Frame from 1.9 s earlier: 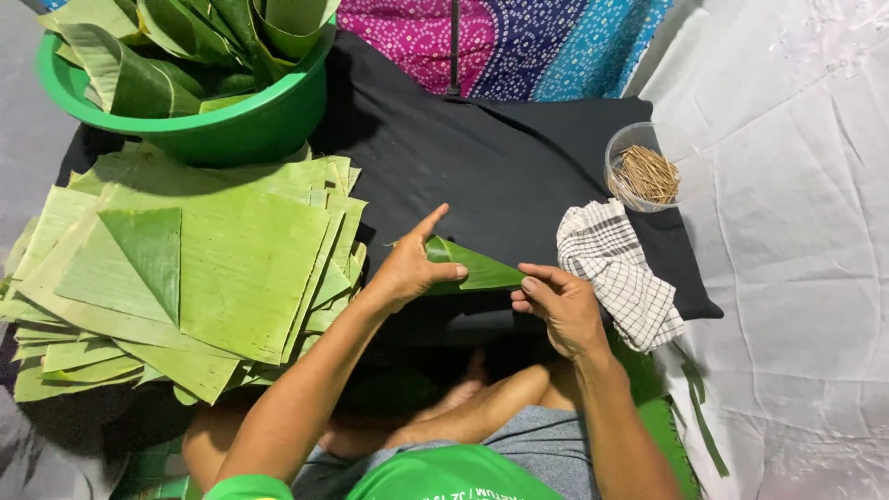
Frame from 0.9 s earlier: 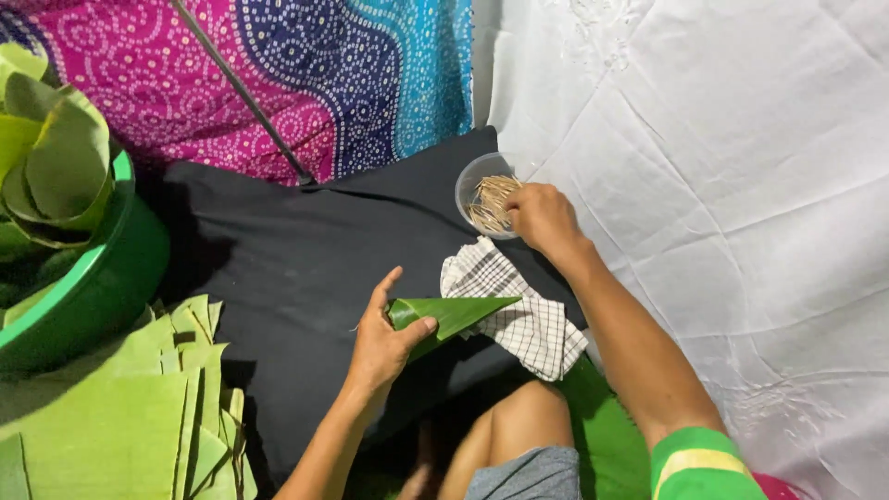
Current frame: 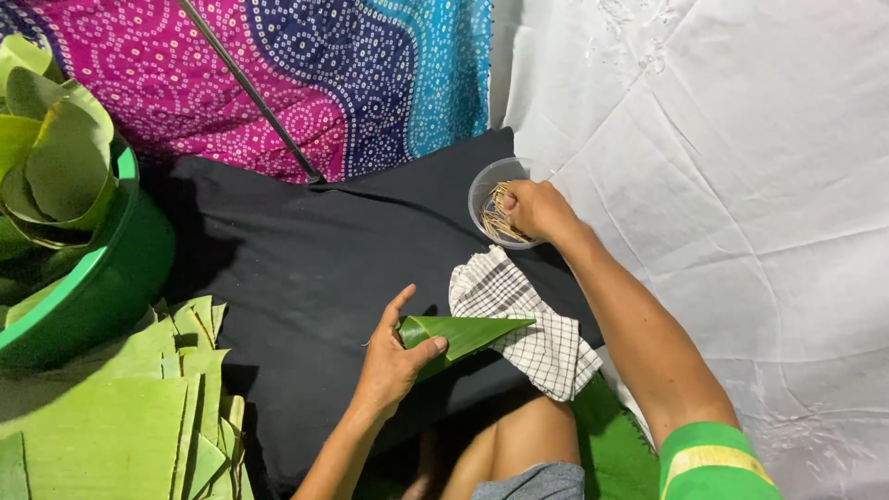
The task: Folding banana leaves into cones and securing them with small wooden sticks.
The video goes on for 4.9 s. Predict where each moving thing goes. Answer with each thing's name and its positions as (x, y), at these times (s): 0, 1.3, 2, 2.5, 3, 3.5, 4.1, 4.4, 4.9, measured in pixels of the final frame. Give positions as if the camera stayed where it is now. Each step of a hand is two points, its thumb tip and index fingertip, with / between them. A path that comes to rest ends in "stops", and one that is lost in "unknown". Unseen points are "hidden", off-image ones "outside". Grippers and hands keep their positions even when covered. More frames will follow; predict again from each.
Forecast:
banana leaf cone: (458, 335) (450, 339) (442, 341) (439, 344) (437, 345) (434, 346) (424, 342) (419, 340) (411, 334)
small wooden stick: hidden hidden hidden hidden hidden hidden (518, 185) (518, 191) (483, 238)
left hand: (442, 348)/(415, 289) (430, 349)/(408, 294) (422, 353)/(398, 297) (419, 357)/(394, 300) (418, 358)/(394, 301) (415, 359)/(391, 302) (411, 356)/(377, 303) (405, 354)/(371, 306) (398, 348)/(362, 303)
right hand: (519, 214)/(512, 214) (523, 209)/(513, 209) (502, 195)/(505, 199) (517, 198)/(511, 192) (505, 198)/(507, 201) (504, 202)/(505, 202) (520, 190)/(518, 183) (524, 198)/(523, 190) (493, 248)/(488, 238)

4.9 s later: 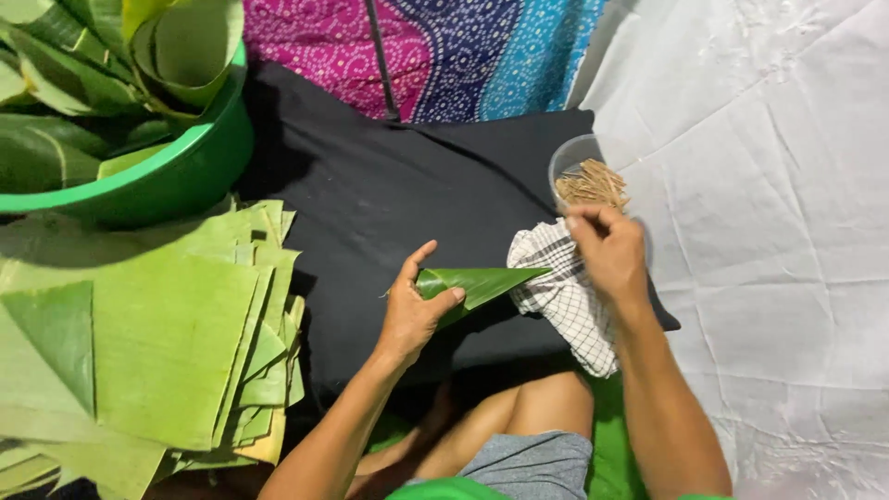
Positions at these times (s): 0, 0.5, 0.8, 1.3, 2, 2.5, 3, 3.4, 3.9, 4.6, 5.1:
banana leaf cone: (474, 286) (434, 301) (408, 312) (405, 319) (411, 320) (409, 323) (402, 316) (410, 323) (404, 320) stops
small wooden stick: (564, 212) (470, 299) (426, 325) (423, 333) (424, 339) (424, 338) (420, 337) stops
left hand: (462, 295)/(431, 246) (423, 315)/(389, 260) (402, 332)/(363, 275) (400, 338)/(362, 283) (408, 343)/(376, 295) (406, 345)/(379, 300) (393, 335)/(358, 292) (404, 341)/(368, 297) (400, 340)/(363, 296) (405, 343)/(364, 303) (404, 339)/(356, 301)
right hand: (572, 224)/(569, 213) (477, 301)/(473, 295) (434, 335)/(431, 329) (430, 343)/(428, 335) (429, 345)/(426, 339) (429, 344)/(430, 341) (430, 352)/(421, 336) (433, 332)/(433, 310) (431, 337)/(433, 332) (430, 335)/(426, 332) (425, 339)/(421, 332)

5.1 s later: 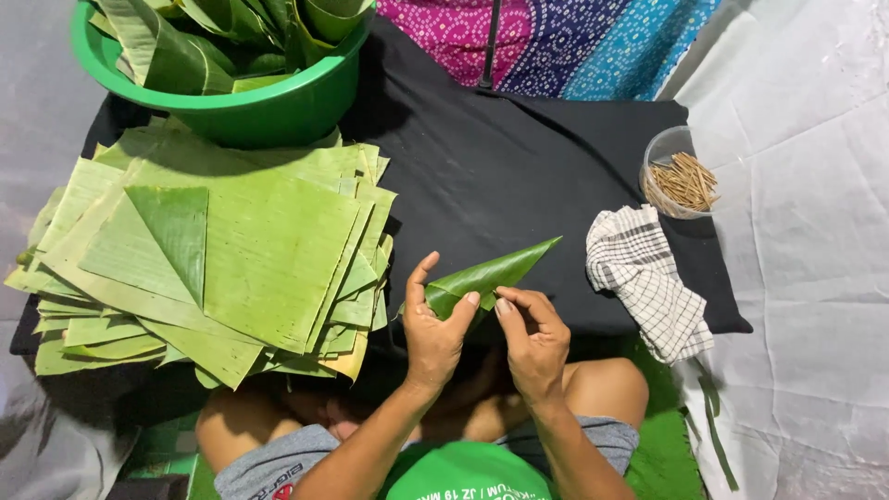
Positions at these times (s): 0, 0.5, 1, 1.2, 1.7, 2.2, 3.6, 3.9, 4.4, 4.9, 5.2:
banana leaf cone: (479, 278) (479, 279) (484, 283) (489, 286) (491, 290) (489, 288) (487, 293) (489, 294) (484, 293) (474, 278) (488, 249)
left hand: (477, 300)/(435, 257) (477, 299)/(430, 253) (473, 297)/(432, 255) (473, 293)/(440, 254) (481, 297)/(450, 257) (476, 301)/(448, 256) (477, 300)/(455, 260) (485, 304)/(461, 261) (478, 308)/(457, 246) (452, 245)/(443, 171) (485, 307)/(443, 241)
right hand: (500, 303)/(496, 294) (501, 311)/(506, 297) (503, 307)/(501, 306) (507, 306)/(503, 307) (502, 310)/(499, 314) (502, 310)/(498, 315) (498, 314)/(494, 317) (499, 310)/(496, 315) (517, 314)/(527, 306) (513, 333)/(511, 292) (514, 321)/(518, 280)

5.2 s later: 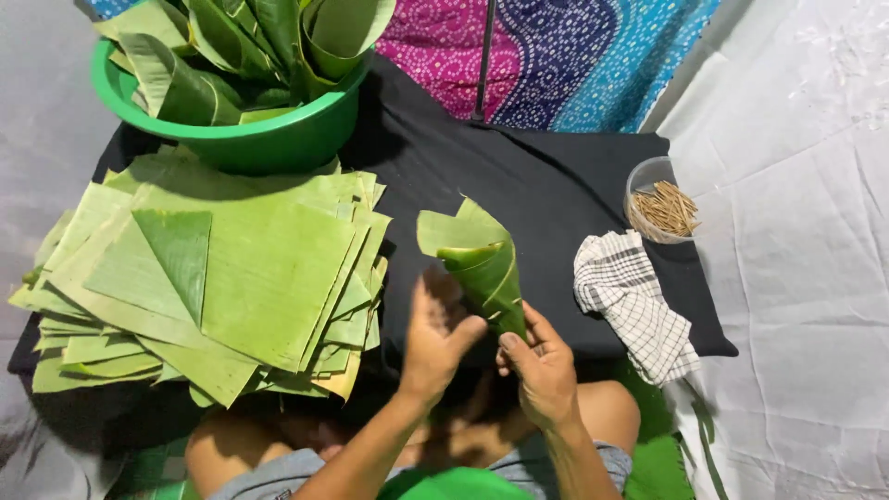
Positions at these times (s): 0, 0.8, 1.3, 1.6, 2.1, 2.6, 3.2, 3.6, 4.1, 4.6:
banana leaf cone: (483, 271) (482, 308) (486, 345) (487, 343) (488, 324) (500, 338) (504, 390) (508, 366) (498, 339) (464, 278)
left hand: (481, 327)/(441, 263) (495, 348)/(481, 289) (490, 337)/(482, 296) (483, 342)/(484, 297) (491, 359)/(493, 307) (484, 401)/(494, 359) (447, 430)/(490, 408) (455, 391)/(505, 341) (474, 337)/(485, 286) (441, 289)/(475, 289)
right hand: (508, 341)/(513, 302) (504, 357)/(500, 335) (511, 347)/(524, 295) (523, 328)/(515, 308) (526, 304)/(522, 297) (513, 326)/(502, 269) (497, 348)/(479, 352) (513, 325)/(492, 331) (520, 303)/(498, 281) (484, 329)/(490, 274)

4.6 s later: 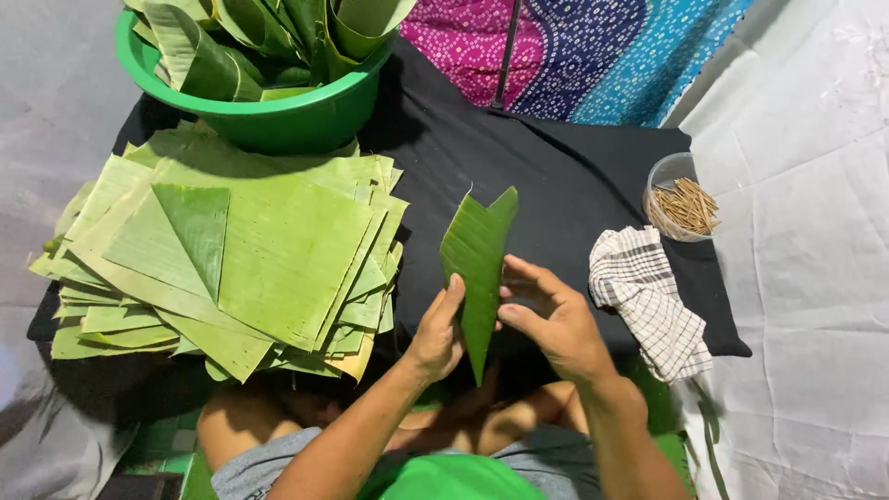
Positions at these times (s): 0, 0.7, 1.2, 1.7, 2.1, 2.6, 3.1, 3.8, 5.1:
banana leaf cone: (478, 264) (492, 270) (504, 317) (506, 300) (480, 278) (328, 90) outside (317, 29) (287, 67)
left hand: (454, 274)/(488, 276) (485, 287)/(457, 250) (485, 333)/(474, 286) (468, 311)/(459, 265) (452, 308)/(436, 253) (324, 130)/(287, 63) (268, 41)/outside (303, 79)/(307, 32) (318, 95)/(285, 57)
right hand: (495, 317)/(504, 261) (498, 294)/(512, 267) (514, 343)/(531, 297) (515, 320)/(524, 282) (499, 306)/(508, 264) (388, 141)/(394, 97) (289, 44)/(295, 2) (337, 80)/(341, 44) (385, 225)/(391, 197)

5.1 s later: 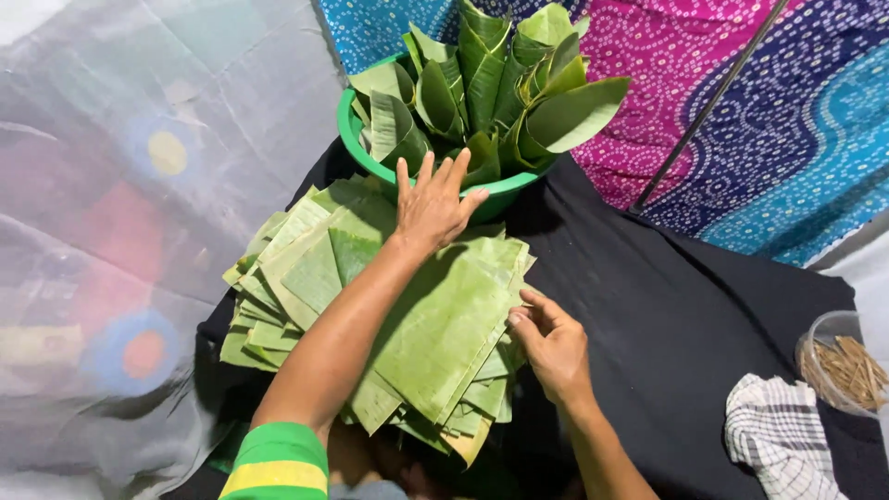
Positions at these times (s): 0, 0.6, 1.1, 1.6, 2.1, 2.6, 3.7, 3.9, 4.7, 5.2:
flat banana leaf sheet: (433, 314) (433, 314) (426, 322) (420, 322) (433, 334) (606, 383) (649, 413) (646, 415) (670, 427) (670, 427)
white checkered cloth: (781, 439) (781, 439) (781, 439) (781, 439) (781, 439) (781, 439) outside (646, 413) (710, 396) (549, 361)
left hand: (483, 191)/(462, 153) (392, 257)/(368, 214) (374, 286)/(345, 239) (363, 290)/(346, 241) (341, 298)/(294, 250) (506, 391)/(501, 327) (534, 415)/(533, 372) (534, 404)/(524, 358) (537, 408)/(515, 360) (528, 404)/(513, 367)
right hand: (512, 320)/(521, 293) (506, 346)/(516, 319) (500, 342)/(517, 314) (476, 341)/(497, 316) (518, 365)/(525, 334) (713, 431)/(725, 413) outside (674, 437)/(683, 412) (704, 412)/(708, 384) (670, 402)/(668, 375)

